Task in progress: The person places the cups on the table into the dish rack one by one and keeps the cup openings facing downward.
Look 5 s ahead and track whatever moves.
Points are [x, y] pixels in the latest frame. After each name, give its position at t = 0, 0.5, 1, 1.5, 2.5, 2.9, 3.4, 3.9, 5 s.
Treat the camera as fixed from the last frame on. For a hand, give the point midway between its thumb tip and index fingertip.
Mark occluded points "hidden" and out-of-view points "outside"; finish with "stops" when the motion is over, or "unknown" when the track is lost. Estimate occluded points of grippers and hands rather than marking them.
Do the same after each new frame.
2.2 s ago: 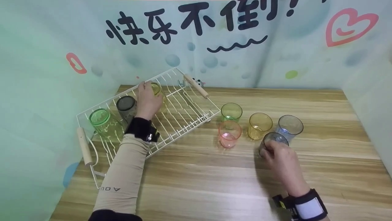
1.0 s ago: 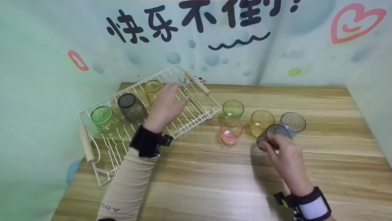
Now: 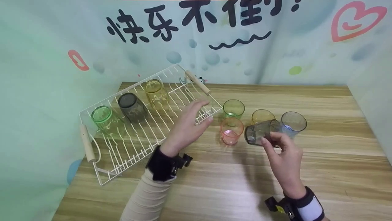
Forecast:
smoky gray-blue glass cup: [263, 133] [257, 133] [250, 134] [246, 134] [239, 127] [237, 125] [229, 115] [215, 102] [188, 83]
left hand: [210, 105] [219, 116] [230, 120] [235, 123] [227, 115] [228, 112] [223, 103] [212, 91] [185, 72]
right hand: [263, 133] [262, 133] [256, 133] [253, 134] [247, 132] [245, 135] [247, 135] [264, 128] [283, 126]

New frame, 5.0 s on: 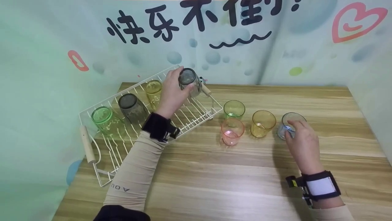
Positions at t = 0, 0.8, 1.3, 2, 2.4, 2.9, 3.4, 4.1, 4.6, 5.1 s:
smoky gray-blue glass cup: [190, 82] [181, 81] [181, 82] [181, 84] stops
light blue glass cup: [291, 125] [293, 122] [294, 122] [294, 122] [294, 122] [297, 120] [302, 115] [294, 112] [282, 116] [271, 120]
left hand: [187, 71] [177, 71] [178, 73] [178, 75] [177, 74] [181, 69] [188, 64] [216, 73] [228, 92] [235, 110]
right hand: [286, 123] [286, 121] [286, 120] [286, 120] [286, 120] [289, 119] [294, 115] [288, 114] [280, 120] [273, 125]

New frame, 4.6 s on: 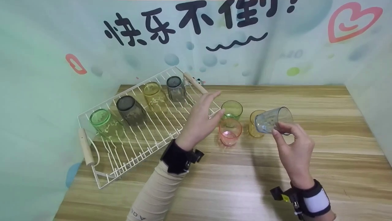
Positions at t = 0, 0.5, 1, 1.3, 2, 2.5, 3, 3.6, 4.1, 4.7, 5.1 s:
light blue glass cup: [274, 121] [263, 124] [251, 127] [248, 129] [243, 129] [241, 127] [238, 123] [206, 112] [181, 115] [144, 127] [131, 140]
left hand: [222, 96] [230, 113] [235, 116] [236, 116] [234, 116] [231, 112] [229, 108] [201, 98] [178, 102] [140, 115] [126, 129]
right hand: [274, 123] [267, 129] [258, 134] [255, 135] [250, 137] [246, 138] [244, 136] [249, 129] [254, 121] [255, 123] [254, 124]

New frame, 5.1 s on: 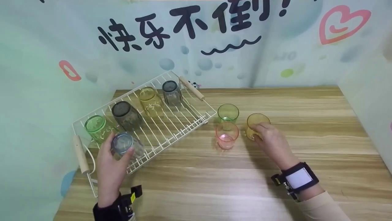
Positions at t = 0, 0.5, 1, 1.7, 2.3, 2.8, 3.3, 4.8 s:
light blue glass cup: [127, 147] [119, 156] [116, 160] [115, 162] [115, 162] [115, 161] hidden [115, 163]
amber yellow glass cup: [257, 126] [257, 127] [257, 127] [257, 127] [257, 127] [262, 121] [260, 116] [241, 125]
left hand: [122, 135] [113, 146] [109, 151] [106, 154] [107, 153] [108, 144] [127, 128] [217, 117]
right hand: [251, 127] [250, 127] [251, 126] [251, 127] [251, 126] [256, 122] [257, 119] [250, 132]

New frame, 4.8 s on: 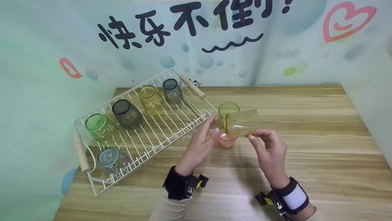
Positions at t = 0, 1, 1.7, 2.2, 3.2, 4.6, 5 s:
amber yellow glass cup: [241, 123] [236, 127] [234, 128] [232, 125] [199, 119] [142, 139] [139, 142]
left hand: [218, 116] [225, 116] [223, 116] [222, 112] [192, 105] [135, 129] [132, 134]
right hand: [251, 131] [245, 134] [242, 135] [240, 134] [227, 135] [224, 137] [224, 136]

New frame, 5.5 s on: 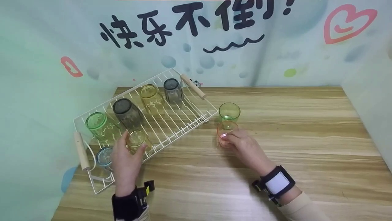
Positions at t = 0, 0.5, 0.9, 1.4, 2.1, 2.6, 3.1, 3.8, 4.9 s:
pink glass cup: [227, 134] [227, 134] [228, 134] [230, 129] [233, 124] [234, 125] [235, 124] [232, 126] [229, 129]
left hand: [135, 134] [134, 133] [135, 131] [137, 127] [166, 117] [196, 118] [208, 118] [219, 119] [218, 118]
right hand: [222, 138] [224, 137] [224, 137] [226, 134] [233, 131] [239, 129] [243, 129] [240, 132] [235, 137]

